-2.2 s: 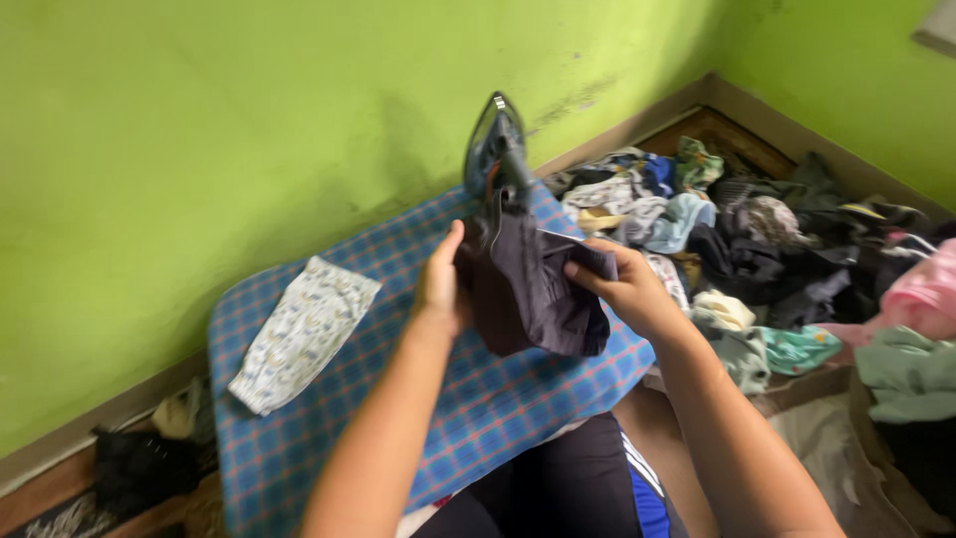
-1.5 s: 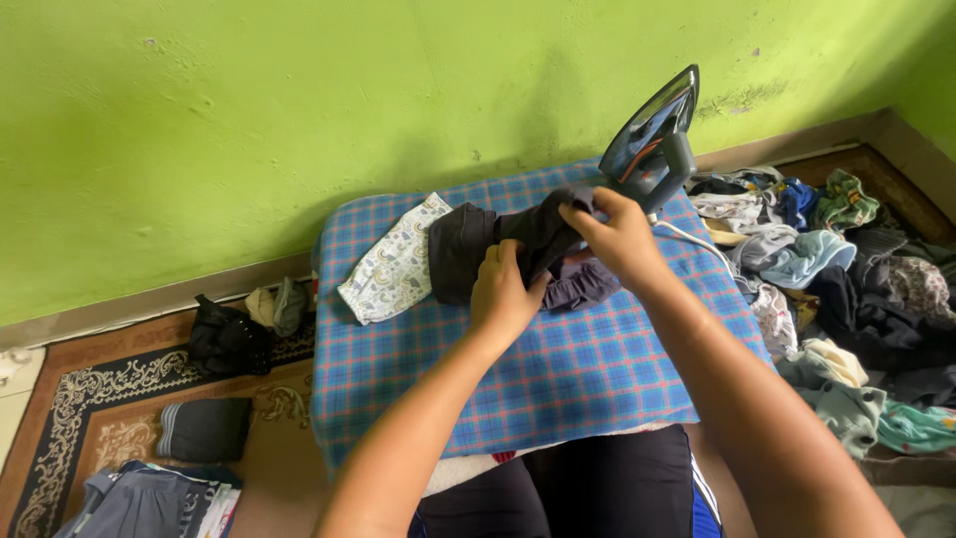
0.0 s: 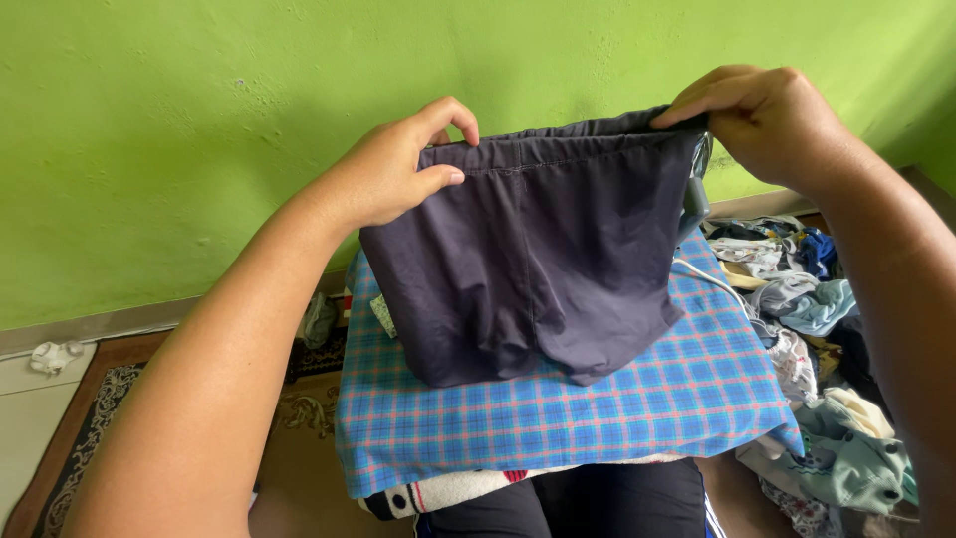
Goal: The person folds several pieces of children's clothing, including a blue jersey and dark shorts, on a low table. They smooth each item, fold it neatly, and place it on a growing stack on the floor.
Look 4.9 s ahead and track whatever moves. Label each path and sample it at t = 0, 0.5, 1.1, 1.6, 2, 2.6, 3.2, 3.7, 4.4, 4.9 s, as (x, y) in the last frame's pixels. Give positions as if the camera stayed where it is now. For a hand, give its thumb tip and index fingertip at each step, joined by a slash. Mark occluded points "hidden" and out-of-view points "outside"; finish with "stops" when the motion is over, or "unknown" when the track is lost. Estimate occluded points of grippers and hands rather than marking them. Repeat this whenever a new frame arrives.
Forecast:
dark purple-grey shorts: (530, 254) (521, 259) (577, 205) (556, 283) (537, 272) (544, 226) (581, 190) (584, 128) (485, 310) (479, 319)
left hand: (463, 184)/(467, 149) (451, 215)/(460, 190) (326, 154)/(344, 140) (469, 155)/(471, 167) (549, 128)/(519, 128) (535, 111)/(534, 87) (487, 101)/(487, 63) (496, 106)/(515, 73) (372, 330)/(369, 331) (382, 332)/(370, 338)
right hand: (712, 123)/(676, 120) (677, 150)/(679, 124) (852, 77)/(874, 54) (612, 141)/(630, 127) (558, 113)/(530, 115) (612, 167)/(596, 112) (674, 102)/(669, 107) (636, 122)/(664, 89) (504, 317)/(502, 299) (526, 234)/(516, 218)

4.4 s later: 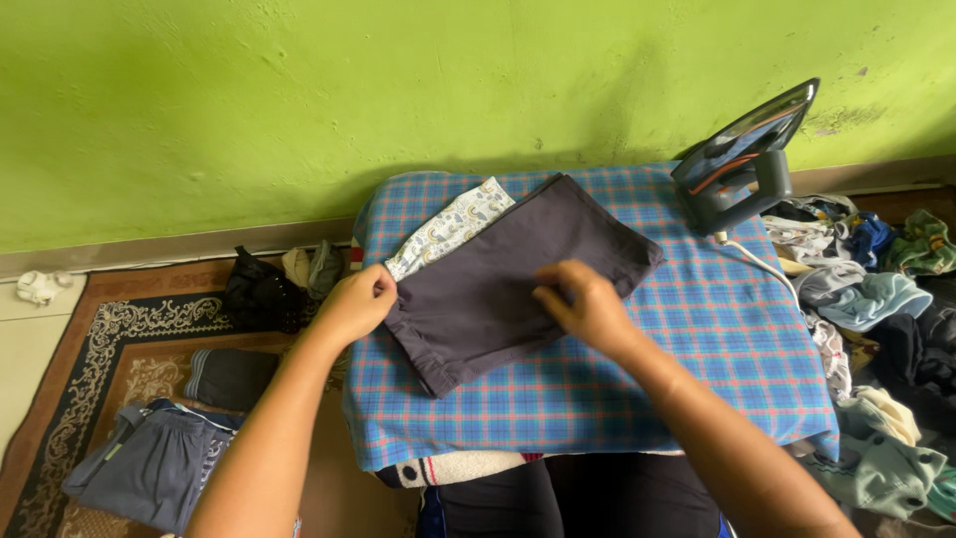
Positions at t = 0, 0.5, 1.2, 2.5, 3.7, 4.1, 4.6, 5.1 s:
dark purple-grey shorts: (515, 284) (505, 292) (489, 244) (523, 295) (538, 277) (580, 258) (576, 260) (561, 265)
left hand: (389, 294)/(386, 295) (399, 296)/(385, 302) (370, 266)/(359, 257) (406, 333)/(405, 329) (444, 290)/(438, 274) (568, 205)/(558, 199) (565, 317)/(563, 269) (565, 333)/(574, 297)
right hand: (538, 295)/(538, 275) (563, 203)/(554, 185) (598, 141)/(603, 125) (635, 225)/(635, 220) (503, 276)/(489, 263) (630, 204)/(605, 203) (607, 234)/(628, 214) (574, 255)/(563, 222)

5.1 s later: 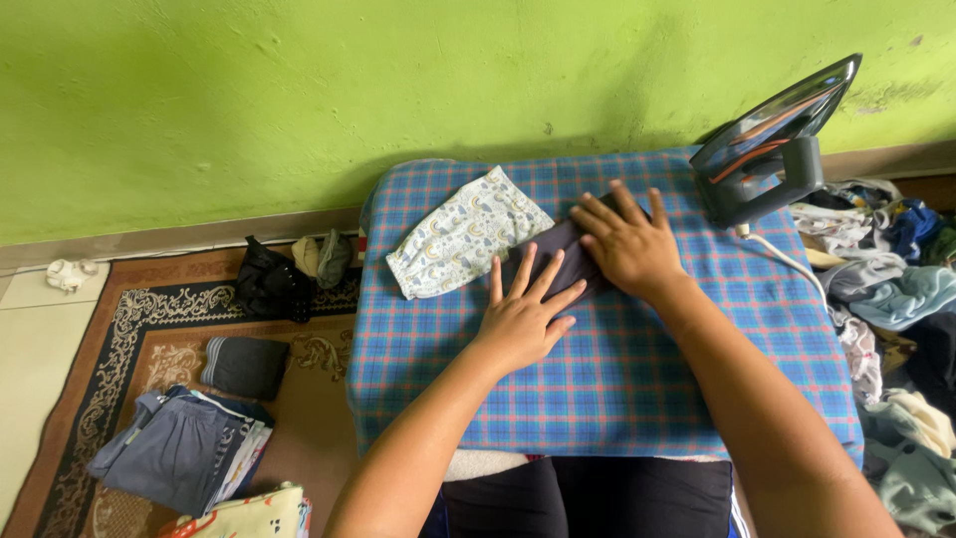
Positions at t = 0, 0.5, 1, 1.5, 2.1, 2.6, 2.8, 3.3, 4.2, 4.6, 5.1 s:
dark purple-grey shorts: (571, 254) (573, 254) (519, 237) (251, 286) (340, 265) (373, 301) (373, 301) (370, 316) (340, 323) (340, 323) hidden
left hand: (574, 325)/(583, 288) (538, 275)/(509, 253) (479, 263)/(485, 249) (207, 282)/(237, 264) (326, 289)/(338, 279) (361, 347)/(361, 344) (356, 336)/(346, 342) (351, 355)/(337, 352) (365, 277)/(354, 253) (417, 209)/(410, 181) (752, 259)/(774, 243)
right hand: (584, 243)/(573, 208) (609, 240)/(648, 217) (557, 212)/(573, 177) (329, 267)/(342, 236) (345, 260)/(344, 256) (342, 261)/(340, 256) (342, 261)/(343, 256) (347, 263)/(356, 261) (339, 267)/(349, 257) (433, 213)/(426, 198) (827, 219)/(818, 211)

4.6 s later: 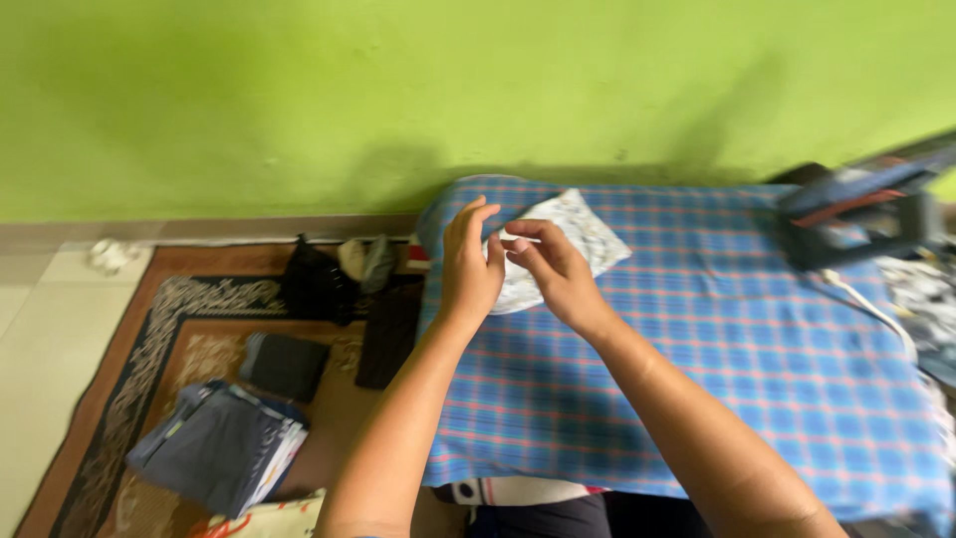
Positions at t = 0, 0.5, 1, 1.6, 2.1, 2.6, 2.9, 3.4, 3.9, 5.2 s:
blue denim shorts: hidden hidden hidden (878, 370) outside outside outside (751, 206) (679, 282) (735, 194)
left hand: (495, 237)/(493, 208) (863, 332)/(892, 319) (925, 396)/(954, 399) (907, 387)/(930, 389) outside outside outside (776, 186)/(807, 168) (727, 220)/(737, 189) (650, 185)/(609, 194)
right hand: (518, 245)/(509, 227) (949, 299)/(937, 289) (943, 381)/(940, 368) (887, 391)/(914, 387) outside outside outside (880, 248)/(913, 198) (740, 230)/(749, 197) outside

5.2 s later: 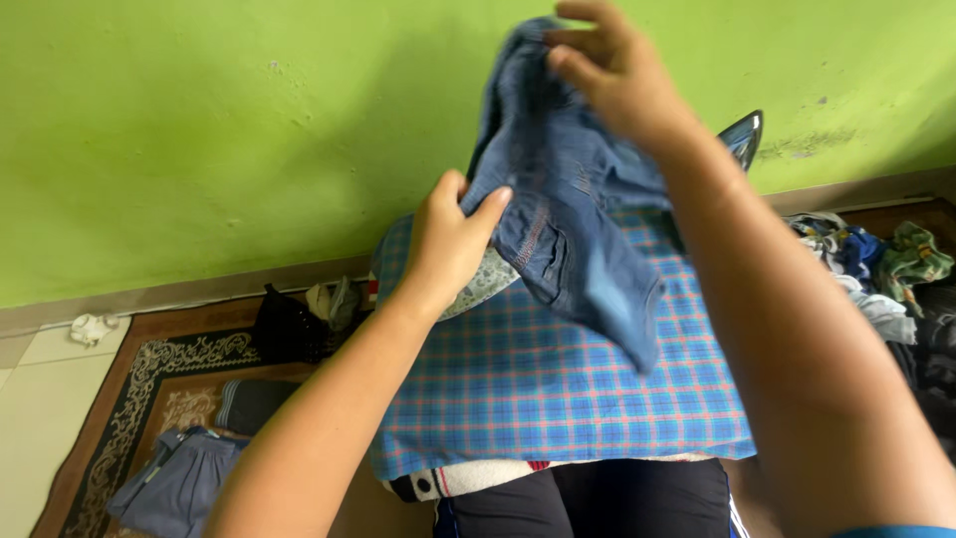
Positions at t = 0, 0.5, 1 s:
blue denim shorts: (568, 194) (526, 280) (532, 288)
left hand: (505, 196)/(479, 208) (455, 306)/(449, 318) (469, 340)/(448, 352)
right hand: (557, 52)/(558, 10) (622, 278)/(642, 270) (653, 300)/(680, 298)

